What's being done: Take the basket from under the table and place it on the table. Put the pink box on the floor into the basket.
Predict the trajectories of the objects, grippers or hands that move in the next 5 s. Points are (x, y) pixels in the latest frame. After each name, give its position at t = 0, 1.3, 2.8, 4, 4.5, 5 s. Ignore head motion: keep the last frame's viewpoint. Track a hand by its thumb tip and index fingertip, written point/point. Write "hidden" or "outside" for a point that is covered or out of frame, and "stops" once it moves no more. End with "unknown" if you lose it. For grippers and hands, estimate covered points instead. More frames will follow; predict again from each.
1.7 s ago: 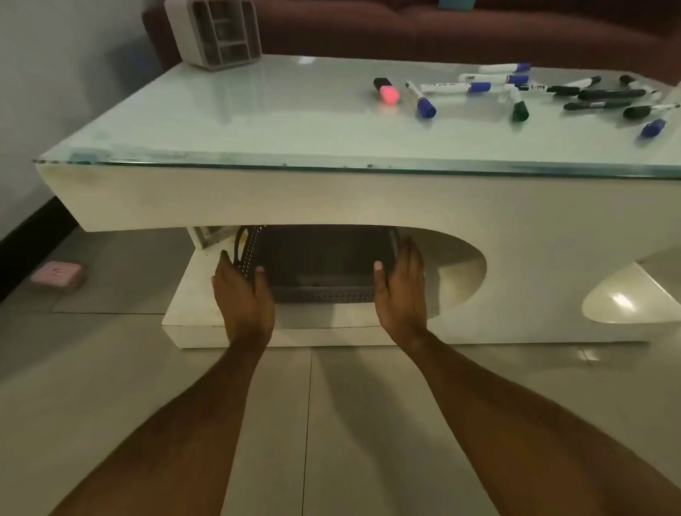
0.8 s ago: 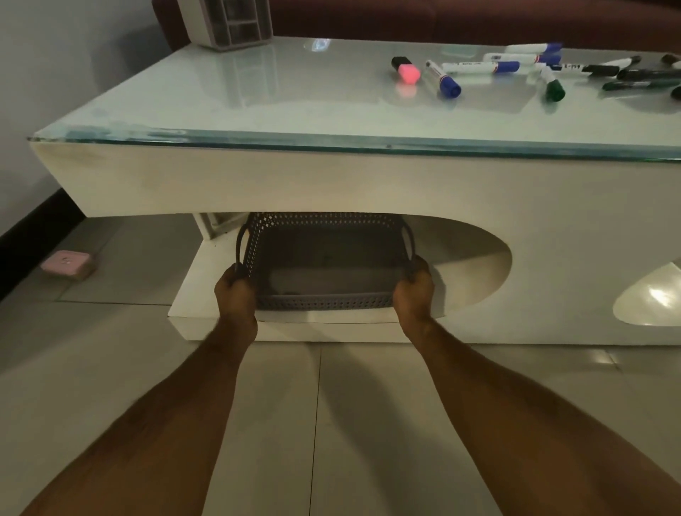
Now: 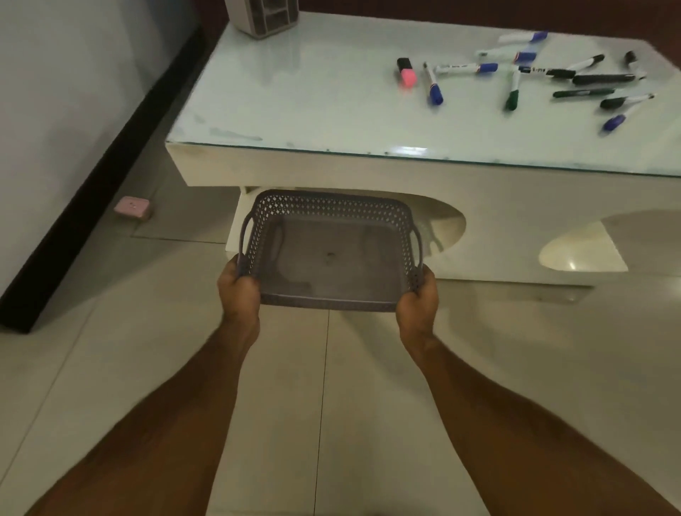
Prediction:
gray plastic basket: (330, 251) (311, 77) (326, 76) stops
small pink box: (133, 207) (133, 207) hidden (135, 206) (99, 108) outside
left hand: (257, 281)/(260, 254) (192, 118)/(198, 74) (55, 4)/outside (127, 212)/(123, 214) (83, 104)/(93, 113) outside
right hand: (408, 286)/(407, 265) (427, 86)/(426, 76) outside (146, 212)/(154, 211) (113, 118)/(123, 108) outside

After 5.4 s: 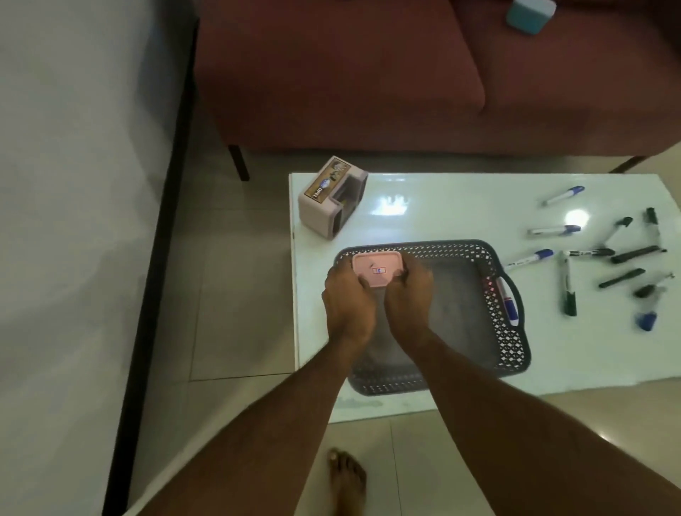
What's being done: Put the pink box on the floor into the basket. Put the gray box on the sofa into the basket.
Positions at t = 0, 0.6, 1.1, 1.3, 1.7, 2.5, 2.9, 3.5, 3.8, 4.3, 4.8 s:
left hand: (360, 272)/(355, 254) (368, 282)/(343, 269) (342, 236)/(321, 199) (300, 141)/(267, 87) outside outside outside outside outside outside outside
right hand: (401, 280)/(385, 262) (388, 287)/(379, 273) (415, 228)/(430, 185) (403, 158)/(423, 108) outside outside outside outside outside outside outside

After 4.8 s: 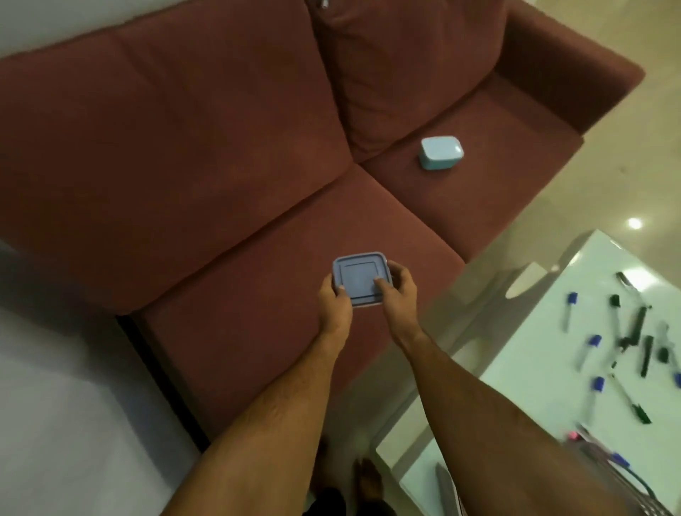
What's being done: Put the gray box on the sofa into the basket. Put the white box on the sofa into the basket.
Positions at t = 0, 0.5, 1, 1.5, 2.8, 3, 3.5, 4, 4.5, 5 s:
gray-lidded square box: (362, 279) (507, 378) (603, 509) outside outside (587, 515) stops
left hand: (340, 287)/(340, 273) (485, 374)/(480, 355) (577, 501)/(580, 480) outside/(571, 493) (591, 514)/(586, 505) (579, 481)/(577, 465) (488, 307)/(479, 282) (451, 207)/(439, 189) (449, 153)/(435, 148) (443, 146)/(429, 148)
right hand: (378, 283)/(384, 267) (524, 393)/(539, 374) outside outside outside/(624, 515) (602, 504)/(622, 489) (524, 343)/(549, 330) (495, 230)/(518, 215) (481, 162)/(495, 152) (459, 144)/(463, 148)

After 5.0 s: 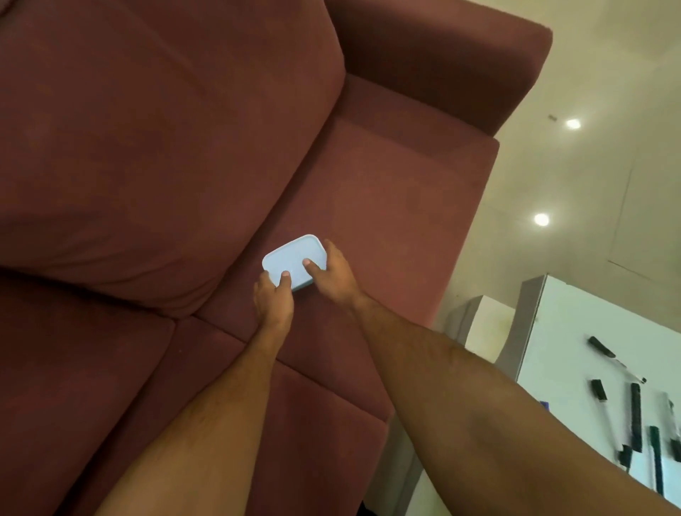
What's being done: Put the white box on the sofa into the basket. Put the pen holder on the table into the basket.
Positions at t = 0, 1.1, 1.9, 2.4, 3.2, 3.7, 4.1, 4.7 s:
white-lidded teal box: (295, 262) (444, 446) outside outside outside stops
left hand: (284, 273)/(270, 271) (414, 451)/(409, 430) outside outside outside outside outside outside
right hand: (306, 263)/(321, 252) (475, 490)/(495, 466) outside outside outside outside outside outside

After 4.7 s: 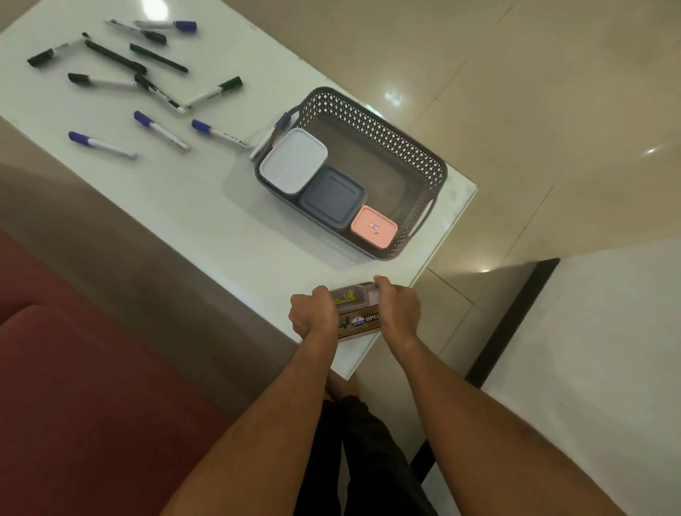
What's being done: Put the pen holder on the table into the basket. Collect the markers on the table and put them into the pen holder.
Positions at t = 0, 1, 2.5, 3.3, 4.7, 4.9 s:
beige compartment pen holder: (355, 310) (385, 170) (376, 151) (371, 151) (364, 145) (364, 145)
left hand: (320, 291)/(319, 299) (351, 155)/(357, 128) (352, 146)/(356, 125) (348, 148)/(350, 120) (221, 86)/(217, 80) (211, 95)/(214, 89)
right hand: (382, 275)/(371, 296) (415, 192)/(419, 165) (386, 169)/(403, 140) (378, 166)/(392, 144) (257, 110)/(267, 105) (259, 132)/(273, 116)

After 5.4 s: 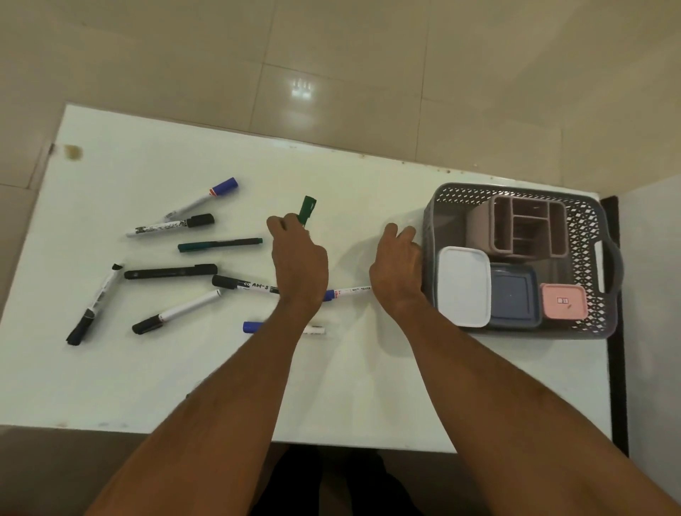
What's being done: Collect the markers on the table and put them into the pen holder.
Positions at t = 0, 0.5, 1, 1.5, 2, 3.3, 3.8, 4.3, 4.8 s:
green-capped marker: (304, 215) (246, 266) (240, 276) (301, 224) (481, 154) (504, 202) (513, 189) stops
black-capped printed marker: (246, 285) (225, 281) (262, 250) (302, 216) (476, 167) (498, 212) (503, 202) stops
blue-capped white marker: (380, 259) (356, 266) (356, 287) (394, 207) (596, 196) (584, 215) (575, 197) (575, 197) hidden
blue-capped white marker: (348, 291) (348, 291) (345, 294) (403, 214) (598, 205) (584, 223) (581, 208) (581, 208) hidden
left hand: (300, 242)/(299, 228) (260, 272)/(249, 280) (260, 289)/(245, 295) (318, 230)/(308, 227) (502, 177)/(492, 165) (512, 223)/(509, 187) (504, 222)/(488, 181) (327, 210)/(318, 175) (150, 224)/(152, 207)
right hand: (389, 259)/(390, 237) (337, 275)/(322, 255) (350, 296)/(332, 290) (390, 224)/(387, 214) (592, 196)/(623, 168) (565, 224)/(580, 198) (572, 207)/(619, 178) (392, 201)/(404, 161) (228, 220)/(213, 203)

